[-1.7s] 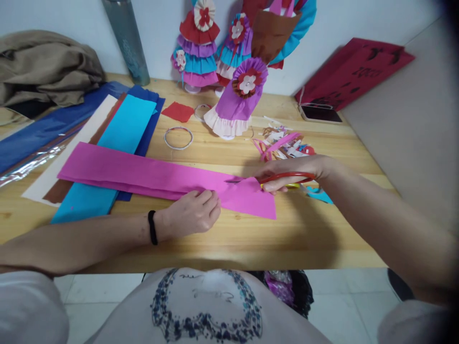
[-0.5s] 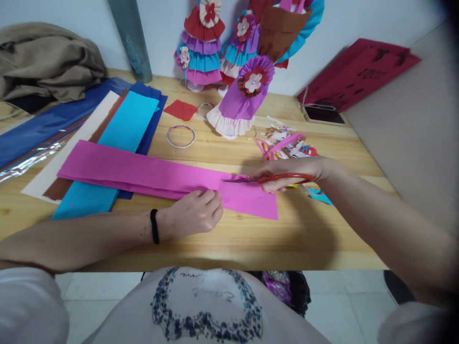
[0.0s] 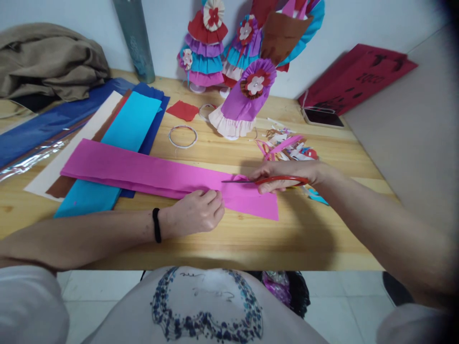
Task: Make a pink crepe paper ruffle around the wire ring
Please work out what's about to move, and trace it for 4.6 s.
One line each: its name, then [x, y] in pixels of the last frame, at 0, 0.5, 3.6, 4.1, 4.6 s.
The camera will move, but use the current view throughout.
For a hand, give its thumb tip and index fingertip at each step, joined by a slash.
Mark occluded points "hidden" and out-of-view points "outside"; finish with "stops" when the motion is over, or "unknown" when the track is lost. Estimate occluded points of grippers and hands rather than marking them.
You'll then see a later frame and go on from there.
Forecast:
red-handled scissors: [265, 181] [263, 179] hidden [262, 183] [302, 182]
pink crepe paper strip: [170, 178] [172, 179] [188, 186] [182, 177] [185, 176]
left hand: [216, 206]/[219, 203] [219, 206]/[220, 204] [195, 164]/[195, 170] [190, 154]/[194, 155] [115, 134]/[106, 143]

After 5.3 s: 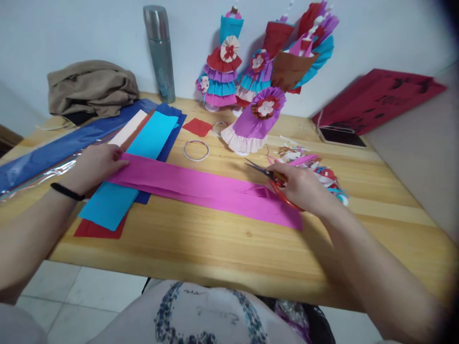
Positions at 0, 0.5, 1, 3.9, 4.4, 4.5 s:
red-handled scissors: [276, 182] [265, 186] [272, 175] [299, 145] [299, 147] [296, 147]
pink crepe paper strip: [197, 188] [199, 188] [201, 189] [181, 59] stops
left hand: [127, 159]/[119, 157] [128, 159]/[125, 157] [163, 164]/[164, 162] [214, 84]/[201, 84] [214, 83]/[200, 84] [215, 84]/[201, 80]
right hand: [270, 182]/[259, 174] [255, 191]/[248, 180] [257, 182]/[259, 180] [274, 153]/[278, 136] [272, 156]/[274, 139] [270, 156]/[272, 141]

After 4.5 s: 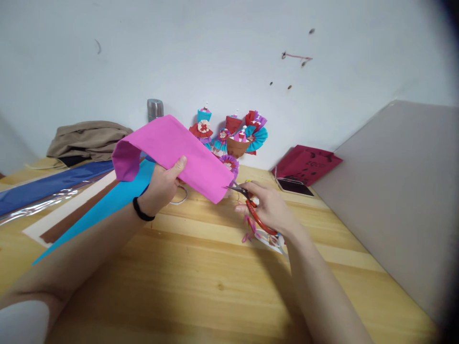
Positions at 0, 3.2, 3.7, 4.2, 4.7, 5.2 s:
red-handled scissors: [250, 199] [231, 210] [230, 212] [232, 211] stops
right hand: [231, 205]/[235, 192] [215, 217]/[227, 217] [215, 223]/[225, 219] [222, 219]/[220, 218] [229, 219]/[218, 219] [226, 223]/[216, 218]

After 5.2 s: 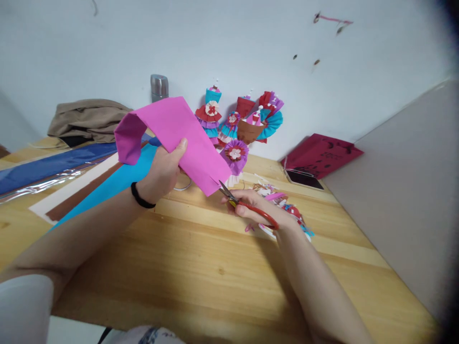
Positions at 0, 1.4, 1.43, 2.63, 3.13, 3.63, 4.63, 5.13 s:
red-handled scissors: [240, 203] [235, 202] [234, 202] [234, 202] [232, 202] stops
pink crepe paper strip: [172, 122] [178, 130] [177, 130] [184, 133] [187, 136] [187, 137] [194, 141] [195, 143]
left hand: [190, 136]/[189, 138] [194, 145]/[193, 147] [194, 145]/[194, 147] [195, 146]/[202, 147] [199, 150]/[200, 154] [201, 151]/[203, 153] [202, 152]/[206, 152] unknown
right hand: [232, 211]/[220, 205] [226, 208]/[231, 212] [226, 207]/[230, 212] [229, 207]/[232, 211] [223, 209]/[231, 210] [218, 209]/[227, 211] [226, 208]/[226, 213] [225, 207]/[224, 213]

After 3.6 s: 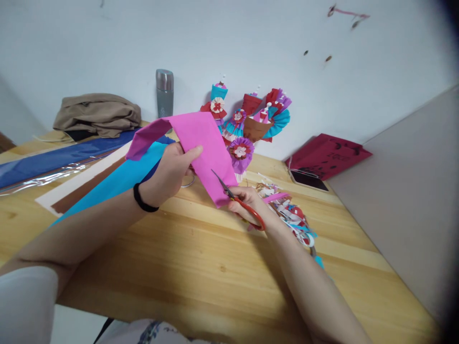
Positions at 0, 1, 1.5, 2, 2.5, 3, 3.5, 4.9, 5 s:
pink crepe paper strip: [193, 133] [199, 137] [200, 139] [201, 140] [202, 142] [206, 148] [207, 147] [201, 147] [202, 148]
right hand: [222, 206]/[231, 209] [231, 206]/[229, 210] [230, 205]/[227, 210] [223, 204]/[227, 210] [230, 209]/[233, 211] [232, 207]/[230, 211] [220, 207]/[229, 210] [231, 207]/[225, 212] [231, 207]/[221, 210]

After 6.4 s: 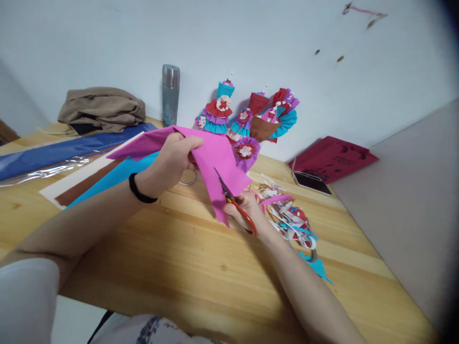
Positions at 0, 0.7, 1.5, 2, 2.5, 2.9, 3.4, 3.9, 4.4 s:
left hand: [206, 139]/[211, 145] [205, 137]/[198, 148] [208, 151]/[209, 146] [208, 142]/[217, 142] [208, 139]/[218, 143] [215, 143]/[224, 144] [217, 145]/[225, 149] [204, 126]/[223, 142] [195, 140]/[212, 138]
right hand: [216, 206]/[232, 211] [225, 209]/[216, 209] [229, 207]/[212, 198] [226, 203]/[212, 203] [225, 207]/[214, 202] [221, 206]/[224, 206] [217, 206]/[230, 208] [218, 204]/[225, 202] [225, 207]/[227, 210]

